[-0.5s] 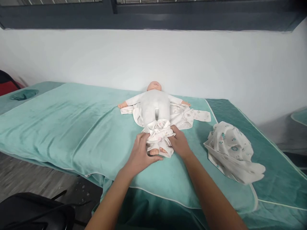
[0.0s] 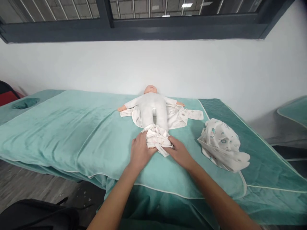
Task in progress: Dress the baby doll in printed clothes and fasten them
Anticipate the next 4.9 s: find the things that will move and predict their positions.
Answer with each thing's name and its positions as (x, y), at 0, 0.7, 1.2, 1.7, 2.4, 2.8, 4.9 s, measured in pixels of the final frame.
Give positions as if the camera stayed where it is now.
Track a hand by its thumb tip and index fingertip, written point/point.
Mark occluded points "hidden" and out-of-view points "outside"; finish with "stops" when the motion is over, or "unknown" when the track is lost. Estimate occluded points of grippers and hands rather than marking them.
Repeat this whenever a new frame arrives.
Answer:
baby doll with white cloth body: (153, 104) (153, 104) (153, 104) (153, 104) (153, 104) (153, 104) (143, 100)
white baby pants with pastel print: (157, 139) (159, 152) (163, 178) (172, 148) (169, 138) (164, 138) (133, 143)
left hand: (157, 145)/(148, 132) (151, 155)/(150, 146) (137, 203)/(135, 194) (156, 140)/(144, 145) (146, 104)/(121, 122) (133, 100)/(119, 113) (138, 98)/(143, 101)
right hand: (162, 146)/(167, 148) (165, 156)/(165, 152) (170, 168)/(188, 169) (175, 109)/(189, 120) unknown

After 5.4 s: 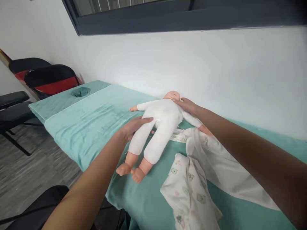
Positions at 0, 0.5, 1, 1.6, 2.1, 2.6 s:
white baby pants with pastel print: (189, 192) (189, 192) (193, 189) outside outside (217, 202)
white baby shirt with pastel print: (225, 167) (225, 167) (250, 174) hidden hidden (271, 226)
left hand: (155, 117)/(155, 121) (145, 118)/(142, 119) (198, 190)/(189, 183) outside unknown
right hand: (173, 100)/(177, 101) (187, 102)/(186, 111) (228, 146)/(225, 142) outside outside/(301, 229) (242, 219)/(201, 190)

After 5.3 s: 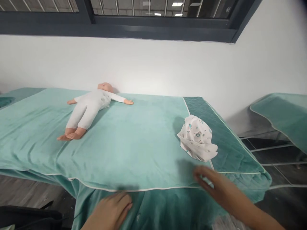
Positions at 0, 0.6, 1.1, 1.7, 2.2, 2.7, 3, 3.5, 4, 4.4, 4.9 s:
white baby shirt with teal print: (197, 137) (176, 135) (142, 138) (136, 138) (136, 154) (137, 153) (136, 152) (118, 127) (149, 133) (161, 152) (162, 136)
white baby pants with teal print: hidden hidden (166, 142) (158, 144) (146, 135) (192, 134) (202, 140) (209, 144) stops
left hand: (130, 206)/(129, 214) (153, 129)/(160, 130) (124, 124)/(128, 122) (117, 125)/(124, 122) (117, 125)/(126, 123) (117, 126)/(125, 124) (118, 126)/(125, 124) (87, 106)/(96, 100) (168, 154)/(176, 144) (150, 132)/(154, 119) (154, 112)/(150, 113)
right hand: (196, 180)/(194, 181) (153, 142)/(153, 144) (171, 135)/(176, 124) (164, 124)/(156, 127) (143, 145)/(142, 130) (194, 130)/(194, 124) (204, 140)/(204, 134) (197, 142)/(194, 134) (159, 125)/(148, 129) (163, 142)/(157, 136) (179, 112)/(171, 112)

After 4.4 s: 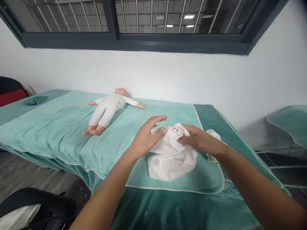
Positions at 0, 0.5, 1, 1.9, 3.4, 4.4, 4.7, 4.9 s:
white baby shirt with teal print: (171, 153) (173, 139) (170, 127) (162, 144) (154, 139) (156, 125) (157, 122) (157, 123)
left hand: (166, 131)/(169, 121) (171, 115)/(168, 115) (142, 105)/(146, 100) (130, 118)/(127, 116) (146, 129)/(142, 121) (149, 116)/(146, 108) (152, 113)/(147, 105) (151, 113)/(147, 106)
right hand: (177, 141)/(171, 136) (192, 116)/(185, 115) (200, 111)/(189, 108) (196, 117)/(189, 118) (159, 129)/(166, 122) (163, 118)/(169, 109) (163, 115)/(169, 106) (165, 115)/(169, 107)

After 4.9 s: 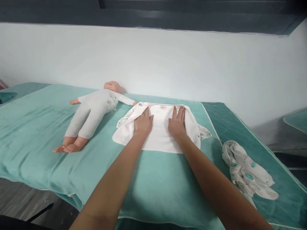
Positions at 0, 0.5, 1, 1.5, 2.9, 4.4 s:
white baby shirt with teal print: (160, 128) (159, 131) (159, 132) (156, 132) (161, 131) (130, 132)
left hand: (153, 116)/(147, 107) (154, 121)/(147, 115) (146, 147)/(144, 152) (121, 128)/(117, 125) (119, 124)/(121, 120) (82, 111)/(87, 111)
right hand: (170, 119)/(175, 108) (164, 123)/(169, 116) (167, 144)/(169, 146) (157, 140)/(157, 139) (205, 127)/(201, 126) (109, 92)/(119, 92)

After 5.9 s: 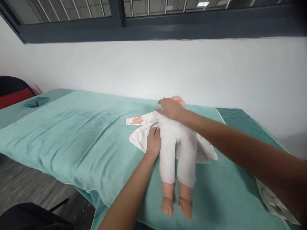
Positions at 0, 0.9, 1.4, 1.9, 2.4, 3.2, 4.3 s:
baby doll with white cloth body: (177, 128) (186, 132) (186, 130) (185, 128) (183, 126) (174, 130) (170, 124)
white baby shirt with teal print: (146, 134) (155, 140) (156, 140) (157, 140) (159, 140) (169, 136) (202, 139)
right hand: (158, 109)/(160, 106) (148, 122)/(153, 120) (155, 121)/(158, 120) (201, 115)/(200, 115) (198, 119)/(199, 116) (188, 123)/(187, 116) (191, 127)/(190, 125)

